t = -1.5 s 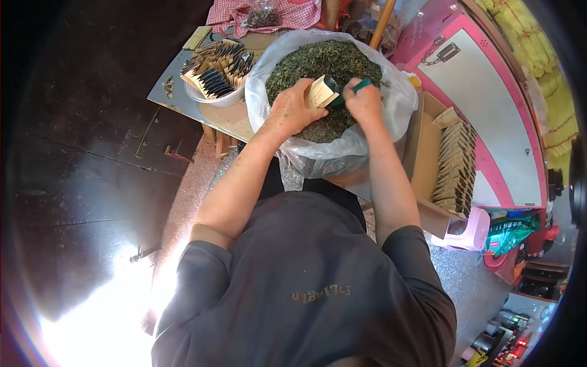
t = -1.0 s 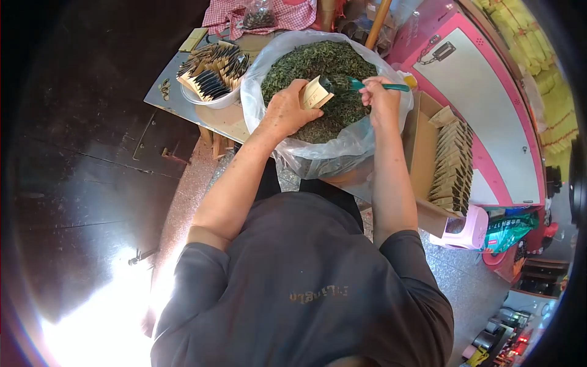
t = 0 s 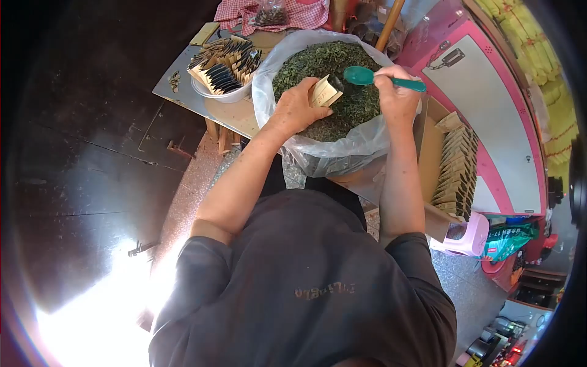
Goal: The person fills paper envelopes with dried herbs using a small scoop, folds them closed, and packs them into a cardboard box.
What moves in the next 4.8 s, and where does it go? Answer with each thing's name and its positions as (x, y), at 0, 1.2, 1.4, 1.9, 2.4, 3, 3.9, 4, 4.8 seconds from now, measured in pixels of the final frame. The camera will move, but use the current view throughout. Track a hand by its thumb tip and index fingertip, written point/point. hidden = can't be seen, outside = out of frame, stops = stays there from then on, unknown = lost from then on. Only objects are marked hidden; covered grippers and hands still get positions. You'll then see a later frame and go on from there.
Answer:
green plastic scoop: (378, 80) (346, 111) (342, 116) stops
tan paper envelope: (325, 93) (352, 86) (355, 84) (350, 88) (360, 112) (455, 125) (450, 124) stops
left hand: (330, 113)/(319, 83) (348, 116)/(336, 81) (350, 116)/(338, 82) (347, 115)/(343, 87) (357, 140)/(366, 110) (353, 128)/(356, 104) (352, 127)/(354, 104) stops
right hand: (374, 79)/(373, 79) (369, 79)/(367, 75) (373, 78)/(372, 67) (384, 87)/(380, 74) (397, 115)/(399, 109) (462, 122)/(462, 122) (458, 123)/(457, 122) (458, 123)/(458, 122) (458, 125)/(463, 119)

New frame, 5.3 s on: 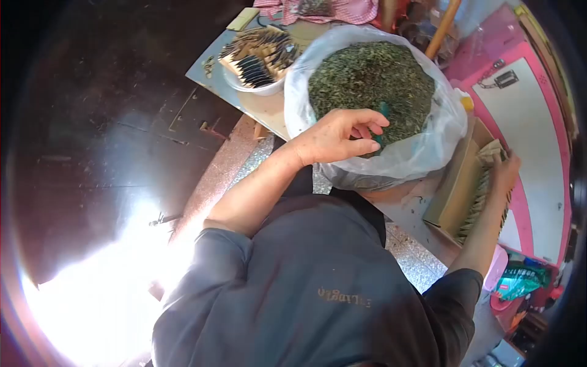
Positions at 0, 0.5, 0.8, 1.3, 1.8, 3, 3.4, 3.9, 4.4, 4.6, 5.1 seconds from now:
tan paper envelope: hidden hidden hidden hidden (224, 64) (382, 114) (366, 114) (368, 122) (370, 118) (370, 118) (377, 121)
left hand: (374, 148)/(384, 125) (261, 87)/(261, 81) (225, 67)/(225, 63) (232, 67)/(229, 65) (228, 64)/(224, 60) (357, 98)/(348, 94) (382, 127)/(389, 111) (374, 132)/(388, 115) (376, 130)/(383, 113) (377, 130)/(384, 114) (369, 127)/(376, 106)
right hand: (498, 155)/(509, 148) (505, 159)/(516, 151) (493, 173)/(503, 160) (481, 186)/(489, 171) (474, 186)/(482, 174) (392, 130)/(394, 115) (377, 130)/(374, 131) (383, 136)/(389, 112) (387, 134)/(393, 113) (390, 136)/(396, 113) (389, 138)/(398, 122)

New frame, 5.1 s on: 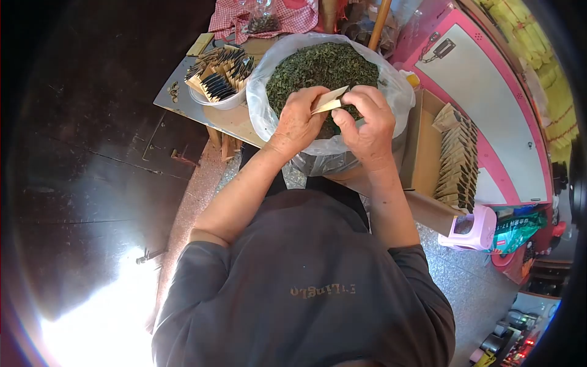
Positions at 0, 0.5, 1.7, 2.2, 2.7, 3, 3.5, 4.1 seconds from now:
tan paper envelope: (329, 101) (333, 109) (326, 113) (323, 108) (314, 100) (312, 103) (309, 99) (316, 102)
left hand: (325, 110)/(326, 91) (318, 109)/(325, 87) (325, 135)/(328, 107) (326, 134)/(327, 99) (322, 125)/(320, 94) (317, 126)/(315, 95) (318, 122)/(314, 92) (316, 127)/(312, 95)
right hand: (341, 109)/(346, 94) (339, 109)/(330, 108) (333, 137)/(337, 119) (332, 139)/(340, 118) (335, 121)/(325, 102) (324, 117)/(317, 98) (319, 118)/(315, 96) (269, 254)/(199, 174)

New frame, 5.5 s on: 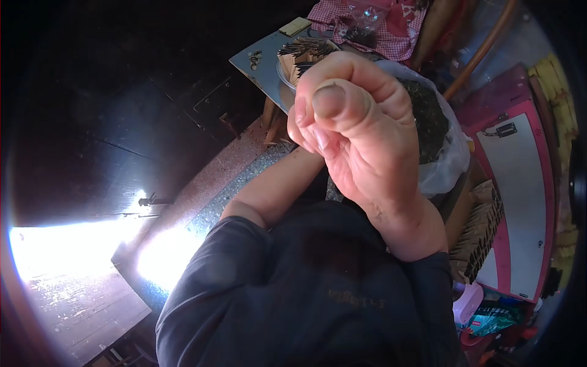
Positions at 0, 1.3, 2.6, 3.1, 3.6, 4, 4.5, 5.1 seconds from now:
tan paper envelope: hidden (410, 129) hidden hidden hidden hidden (372, 100) (378, 105)
left hand: (394, 154)/(398, 126) (395, 154)/(400, 126) (263, 123)/(255, 85) (224, 111)/(213, 79) (214, 88)/(203, 60) (220, 87)/(207, 61) (375, 127)/(372, 92) (387, 127)/(384, 102)
right hand: (330, 84)/(309, 113) (282, 46)/(282, 58) (55, 305)/(59, 287) (63, 281)/(63, 273) (73, 287)/(40, 225) (77, 282)/(41, 208) (440, 73)/(435, 54) (407, 163)/(400, 149)

